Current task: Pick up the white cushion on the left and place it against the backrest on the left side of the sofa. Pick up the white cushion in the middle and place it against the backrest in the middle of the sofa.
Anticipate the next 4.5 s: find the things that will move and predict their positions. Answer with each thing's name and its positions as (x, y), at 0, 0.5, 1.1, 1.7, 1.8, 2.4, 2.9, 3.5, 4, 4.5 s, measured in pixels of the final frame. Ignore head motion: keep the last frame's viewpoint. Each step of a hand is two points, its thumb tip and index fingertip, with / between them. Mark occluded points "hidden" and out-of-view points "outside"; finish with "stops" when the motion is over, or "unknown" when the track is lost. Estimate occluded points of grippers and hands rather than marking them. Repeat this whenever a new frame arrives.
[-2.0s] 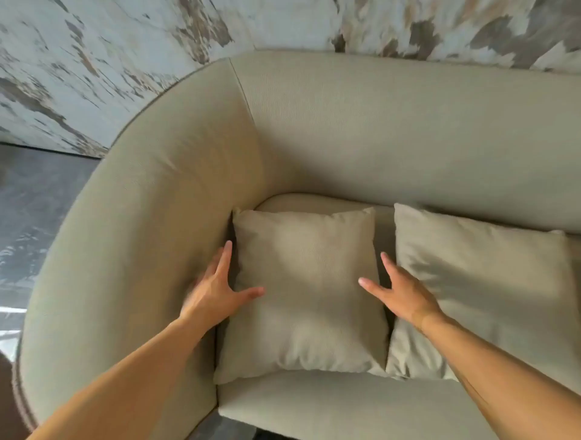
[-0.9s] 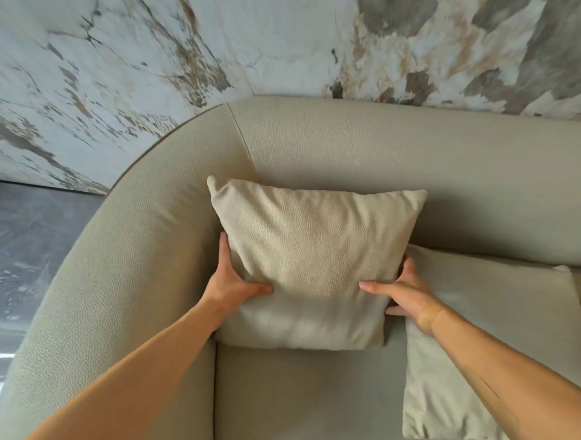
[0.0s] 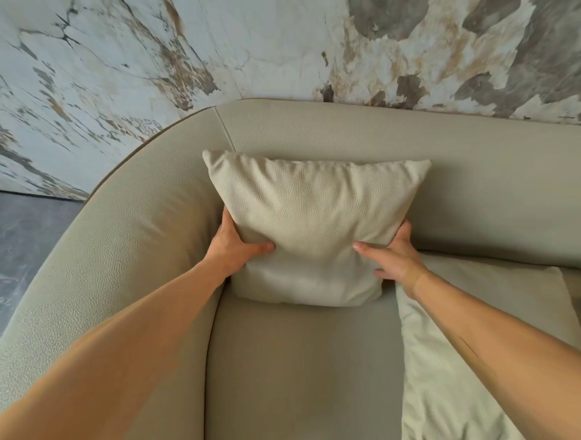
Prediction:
white cushion: (313, 229) (312, 230) (300, 230) stops
white cushion: (495, 354) (495, 354) (495, 354) (495, 354) (495, 354) (495, 357) (572, 312) outside outside outside
left hand: (278, 246)/(240, 199) (266, 255)/(233, 206) (415, 315)/(366, 251) (571, 371)/(478, 300) (555, 369)/(464, 302) (495, 354)/(422, 295) (558, 338)/(505, 251) (561, 307)/(531, 228) (557, 307)/(528, 231) (548, 308)/(535, 232)
right hand: (354, 242)/(387, 220) (373, 246)/(406, 221) (566, 338)/outside outside outside (565, 358)/(575, 316) outside outside outside outside

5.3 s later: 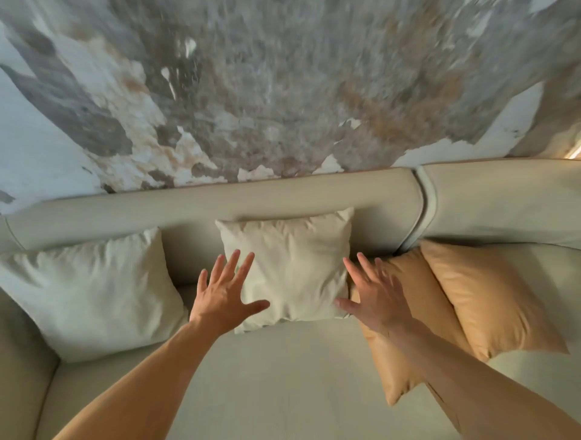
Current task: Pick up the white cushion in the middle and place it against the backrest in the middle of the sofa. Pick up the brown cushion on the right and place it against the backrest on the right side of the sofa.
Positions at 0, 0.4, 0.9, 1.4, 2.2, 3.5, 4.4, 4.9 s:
brown cushion: (490, 298) (490, 298) (490, 298) (490, 298) (490, 298) (498, 295) (565, 264) outside
left hand: (270, 299)/(250, 248) (344, 327)/(309, 244) outside outside outside/(571, 225) (492, 285)/(449, 270) (559, 275)/(514, 237) outside
right hand: (335, 296)/(349, 256) (461, 332)/(477, 267) outside outside outside (532, 285)/(522, 274) outside outside

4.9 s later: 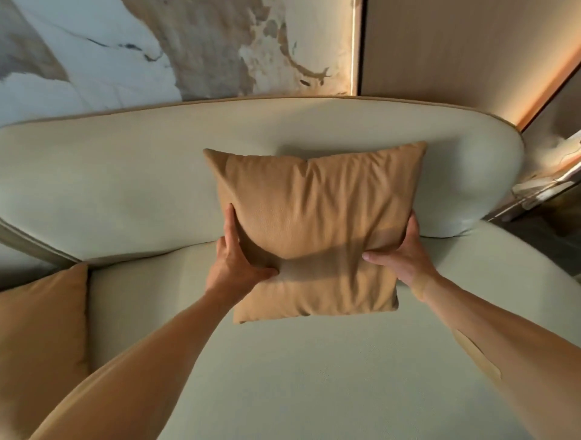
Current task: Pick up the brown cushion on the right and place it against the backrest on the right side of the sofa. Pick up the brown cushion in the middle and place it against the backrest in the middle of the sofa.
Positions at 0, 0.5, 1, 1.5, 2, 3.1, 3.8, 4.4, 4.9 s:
brown cushion: (318, 234) (362, 231) (307, 231) stops
brown cushion: (41, 345) (41, 345) (41, 345) (41, 345) (41, 345) outside (40, 274) (47, 278) (18, 296)
left hand: (277, 273)/(226, 205) (325, 261)/(294, 197) (318, 260)/(296, 199) (164, 304)/(118, 244) outside outside outside outside outside
right hand: (360, 258)/(400, 208) (399, 252)/(442, 214) (384, 250)/(422, 207) (256, 288)/(268, 232) (11, 381)/(21, 314) outside/(40, 299) (61, 305)/(90, 220) (84, 304)/(104, 233) outside

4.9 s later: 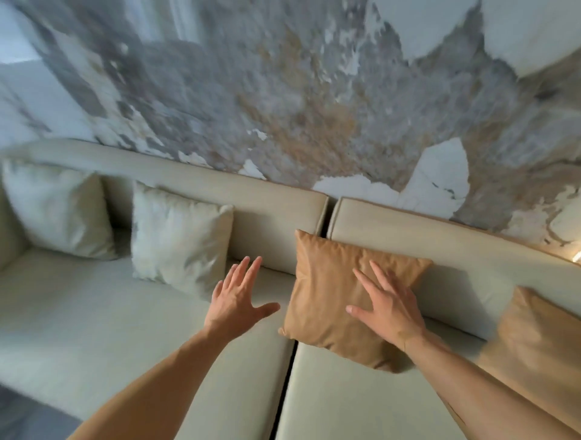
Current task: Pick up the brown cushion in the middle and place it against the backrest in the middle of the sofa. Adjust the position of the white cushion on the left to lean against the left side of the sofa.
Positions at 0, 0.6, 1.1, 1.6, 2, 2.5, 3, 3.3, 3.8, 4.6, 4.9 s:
white cushion: (62, 210) (62, 210) (62, 210) (62, 210) (62, 210) (62, 210) (62, 210) (62, 210) (64, 207) (58, 195) (58, 195)
left hand: (276, 303)/(253, 254) outside outside outside outside outside outside outside (14, 158)/(23, 156) (1, 163)/(7, 163) (24, 232)/(34, 228)
right hand: (345, 304)/(355, 265) (200, 318)/(208, 242) outside outside outside outside/(11, 150) outside/(6, 155) (18, 162)/(47, 151) (90, 172)/(103, 168) (89, 182)/(105, 183) (90, 247)/(117, 239)

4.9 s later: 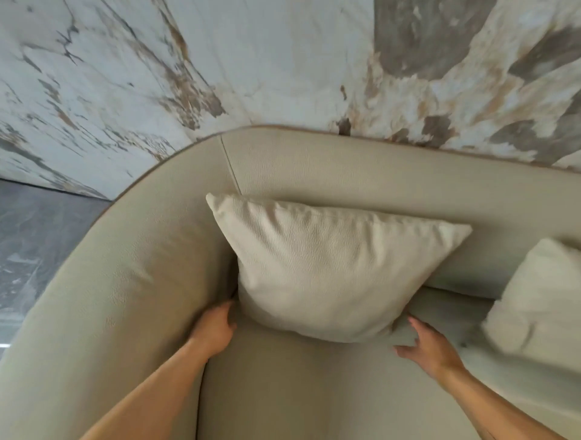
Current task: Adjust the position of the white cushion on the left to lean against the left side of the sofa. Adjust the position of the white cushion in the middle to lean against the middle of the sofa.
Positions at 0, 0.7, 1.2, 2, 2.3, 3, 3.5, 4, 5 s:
white cushion: (329, 270) (328, 261) (327, 268) (311, 267) stops
left hand: (232, 323)/(232, 304) (247, 306)/(243, 296) (243, 313)/(241, 288) outside/(66, 361) unknown
right hand: (391, 354)/(405, 320) (385, 329)/(389, 328) (372, 347)/(387, 324) outside unknown

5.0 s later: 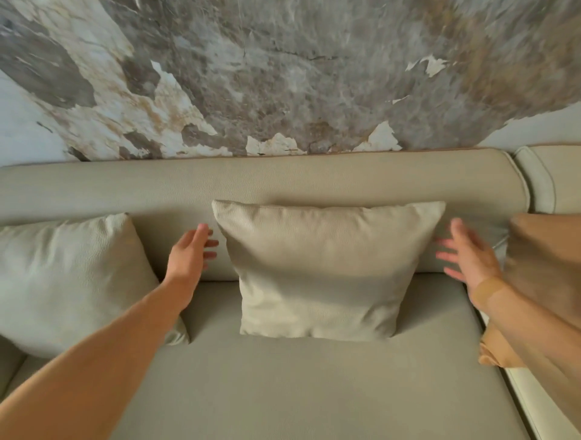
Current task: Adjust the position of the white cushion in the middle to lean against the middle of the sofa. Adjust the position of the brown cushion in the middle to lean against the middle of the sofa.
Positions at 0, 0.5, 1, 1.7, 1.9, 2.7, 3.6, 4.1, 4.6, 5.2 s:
white cushion: (322, 270) (326, 254) (329, 256) (331, 270) (347, 270) (349, 277) (349, 293) stops
left hand: (209, 227)/(215, 234) (245, 337)/(238, 323) (248, 331)/(243, 334) (293, 302)/(254, 254) (304, 299)/(264, 253) (308, 300)/(260, 252) outside/(42, 325) unknown
right hand: (445, 223)/(439, 226) (381, 347)/(389, 339) (401, 338)/(406, 344) (401, 299)/(409, 261) (415, 299)/(418, 258) (409, 293)/(446, 256) outside unknown

